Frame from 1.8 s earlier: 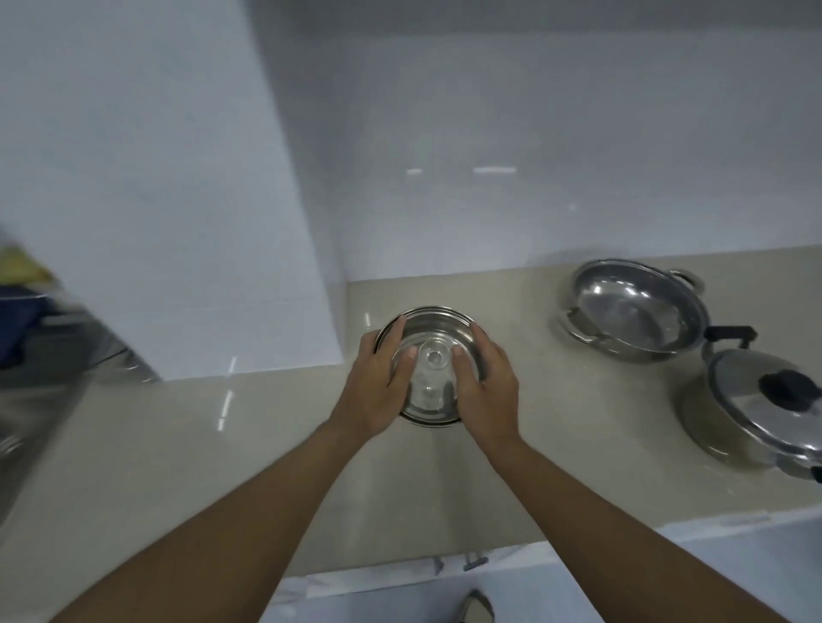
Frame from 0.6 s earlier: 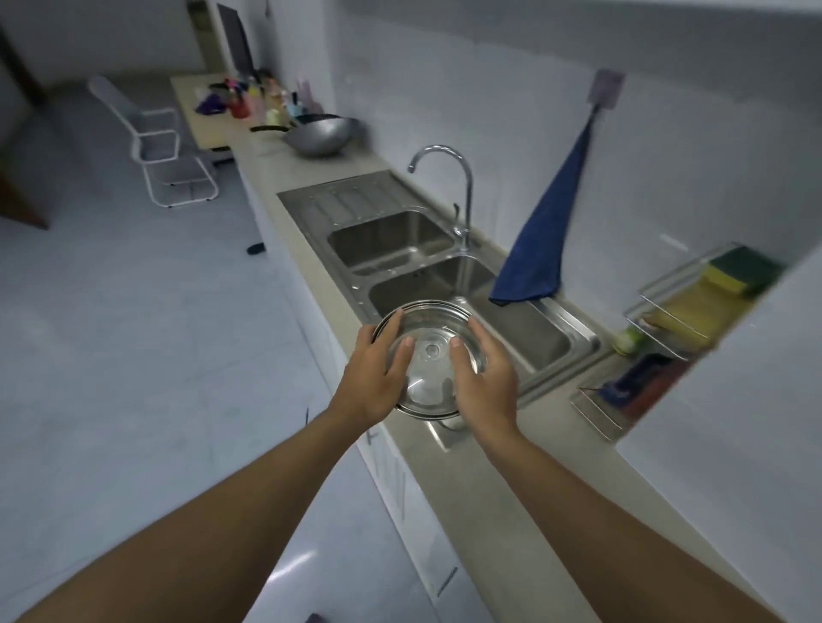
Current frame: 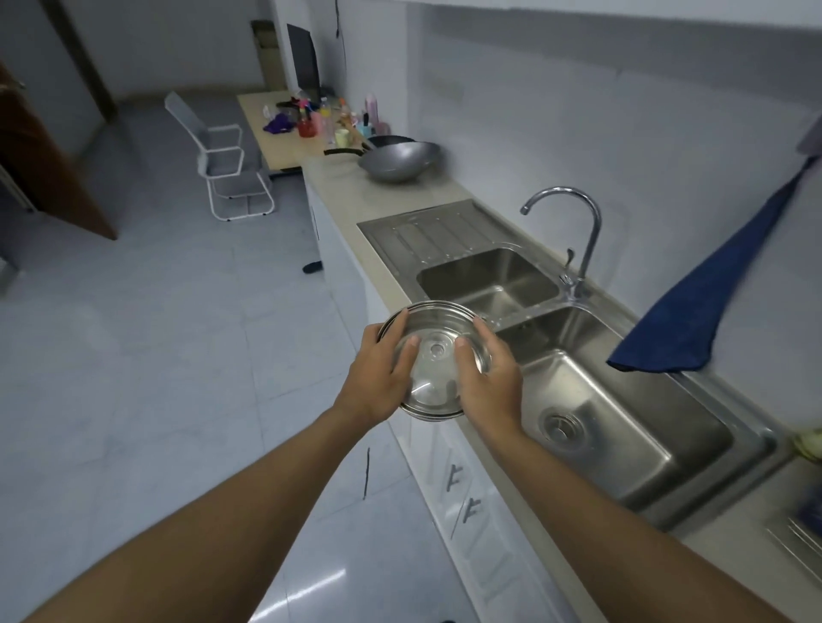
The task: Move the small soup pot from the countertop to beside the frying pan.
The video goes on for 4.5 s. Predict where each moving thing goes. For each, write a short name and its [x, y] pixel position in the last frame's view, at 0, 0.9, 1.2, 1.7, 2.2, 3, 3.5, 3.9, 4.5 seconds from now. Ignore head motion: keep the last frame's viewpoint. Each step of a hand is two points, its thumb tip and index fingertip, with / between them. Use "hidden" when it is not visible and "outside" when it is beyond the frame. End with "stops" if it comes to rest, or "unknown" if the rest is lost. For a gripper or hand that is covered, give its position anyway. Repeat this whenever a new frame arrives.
small steel soup pot with a black handle: [434, 360] [344, 233] [320, 205] [309, 175] [312, 154] [311, 144] [329, 154] [334, 161] [340, 158]
left hand: [415, 335]/[413, 307] [326, 212]/[323, 201] [302, 185]/[303, 175] [293, 155]/[297, 149] [300, 135]/[303, 133] [304, 127]/[310, 126] [324, 139]/[329, 139] [329, 148]/[335, 148] [335, 147]/[345, 145]
right hand: [460, 338]/[473, 314] [357, 211]/[364, 202] [331, 186]/[340, 178] [318, 159]/[327, 153] [320, 140]/[327, 135] [317, 134]/[327, 131] [333, 143]/[343, 143] [338, 151]/[348, 150] [343, 147]/[356, 150]

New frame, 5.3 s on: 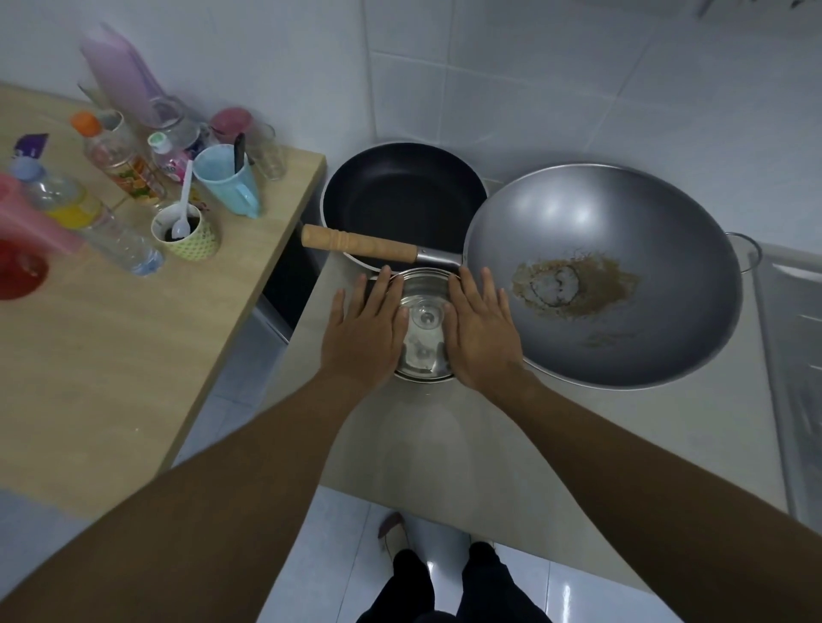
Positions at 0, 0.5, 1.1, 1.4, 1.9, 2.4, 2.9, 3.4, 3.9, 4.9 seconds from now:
left hand: [401, 310]/[394, 276] [402, 292]/[401, 261] [658, 340]/[640, 293] outside outside outside unknown
right hand: [450, 304]/[456, 274] [461, 307]/[471, 281] [751, 379]/[752, 346] outside outside unknown

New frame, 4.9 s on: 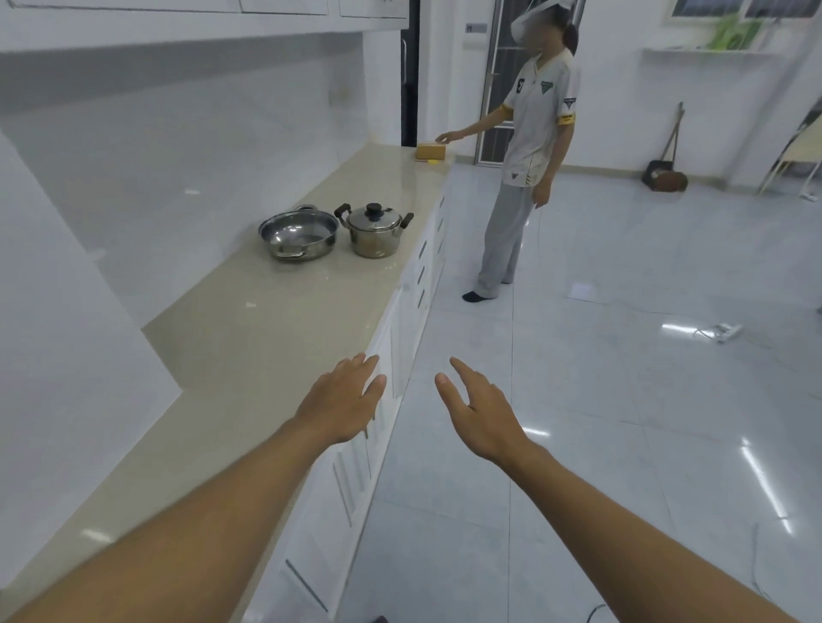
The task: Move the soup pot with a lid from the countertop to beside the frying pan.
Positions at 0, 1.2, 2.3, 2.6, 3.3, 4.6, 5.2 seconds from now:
steel soup pot with a black-knobbed lid: [375, 231] [375, 231] [378, 224] [382, 229] [379, 235] [281, 410] outside
left hand: [379, 376]/[375, 354] [386, 225]/[380, 220] [356, 209]/[348, 208] [353, 213]/[349, 219] [359, 236]/[335, 221] [293, 456]/[231, 472] outside
right hand: [441, 376]/[451, 357] [424, 220]/[432, 218] [406, 211]/[408, 207] [402, 205]/[403, 203] [394, 207]/[386, 201] [270, 325]/[237, 331] [97, 592]/outside

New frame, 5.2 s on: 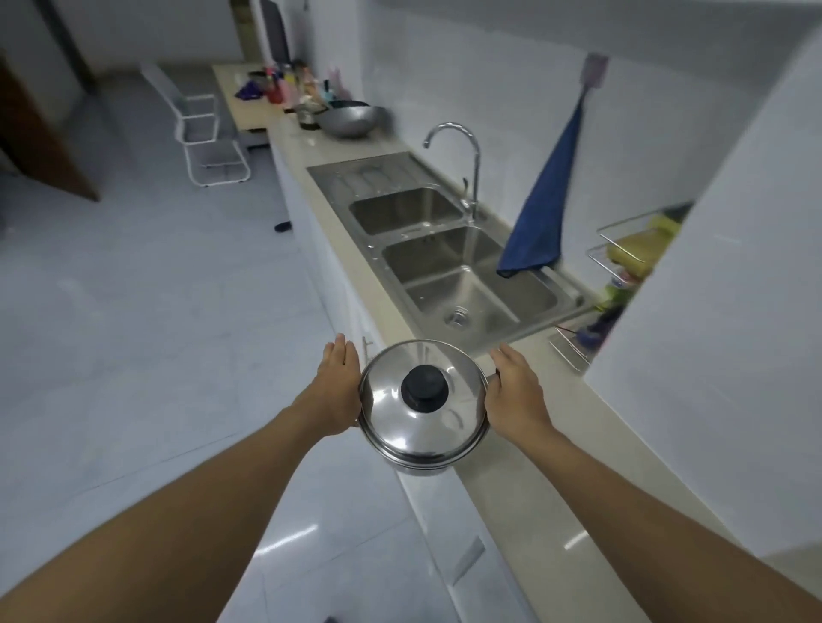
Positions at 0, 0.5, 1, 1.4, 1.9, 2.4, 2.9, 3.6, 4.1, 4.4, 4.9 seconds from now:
steel soup pot with a black-knobbed lid: [424, 405] [309, 305] [273, 241] [262, 207] [234, 171] [242, 147] [255, 131] [261, 113] [278, 115] [281, 114] [281, 104]
left hand: [352, 399]/[340, 339] [249, 300]/[247, 263] [224, 240]/[220, 218] [220, 210]/[220, 193] [202, 171]/[205, 157] [215, 146]/[217, 132] [232, 132]/[235, 120] [247, 114]/[252, 102] [266, 119]/[273, 109] [275, 116]/[284, 110] [288, 103]/[299, 101]
right hand: [500, 378]/[490, 354] [375, 282]/[369, 263] [324, 220]/[321, 209] [305, 190]/[304, 182] [274, 160]/[275, 154] [278, 138]/[280, 134] [286, 125]/[288, 122] [289, 112]/[294, 110] [303, 118]/[306, 118] [303, 120]/[309, 118] [297, 108]/[313, 114]

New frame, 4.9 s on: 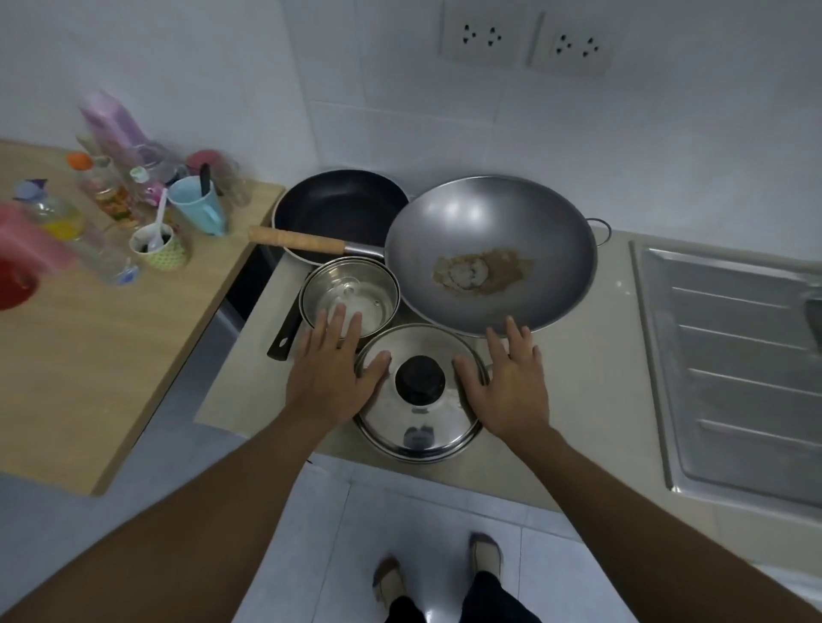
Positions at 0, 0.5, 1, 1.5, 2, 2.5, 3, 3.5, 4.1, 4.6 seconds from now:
steel soup pot with a black-knobbed lid: [420, 390] [412, 374] [412, 374] [424, 376] [424, 376] hidden hidden hidden hidden hidden
left hand: [384, 353]/[355, 308] [381, 337]/[355, 295] [383, 333]/[357, 295] [467, 319]/[448, 272] outside/[800, 371] outside outside outside outside outside
right hand: [462, 356]/[491, 330] [456, 345]/[487, 328] [455, 344]/[481, 327] [547, 323]/[568, 308] outside outside outside unknown

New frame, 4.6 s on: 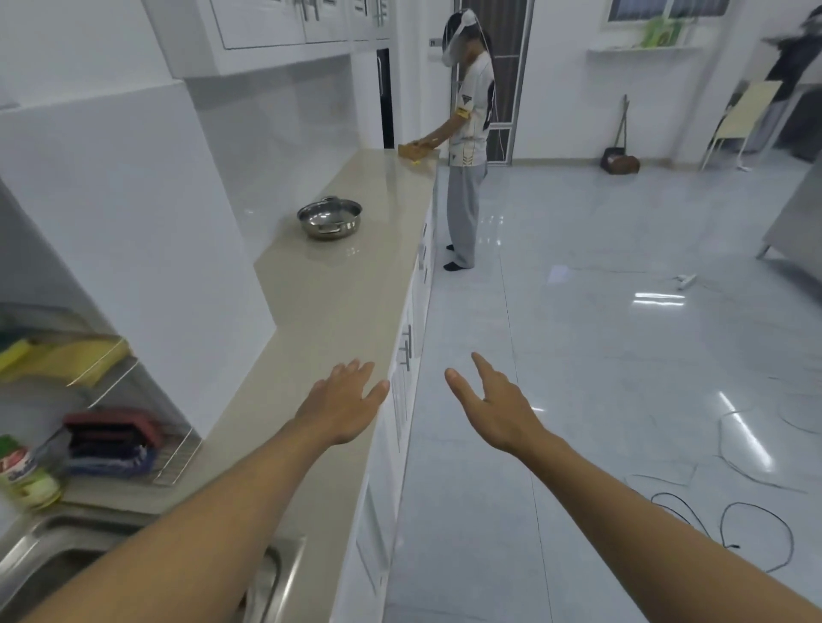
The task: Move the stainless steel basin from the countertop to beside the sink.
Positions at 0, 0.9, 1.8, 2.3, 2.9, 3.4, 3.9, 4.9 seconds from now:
two-handled stainless steel basin: [330, 218] [330, 218] [330, 218] [330, 218] [330, 218] [331, 217] [350, 232] [359, 247]
left hand: [384, 380]/[370, 359] [436, 245]/[420, 240] [405, 202]/[393, 205] [385, 206]/[373, 210] [354, 208]/[341, 214] [341, 217]/[323, 220] [351, 227]/[331, 227] [365, 246]/[349, 248]
right hand: [450, 372]/[474, 352] [468, 232]/[475, 233] [431, 186]/[436, 187] [411, 187]/[412, 190] [376, 192]/[374, 193] [361, 198]/[355, 196] [358, 207]/[349, 202] [360, 217]/[346, 214]

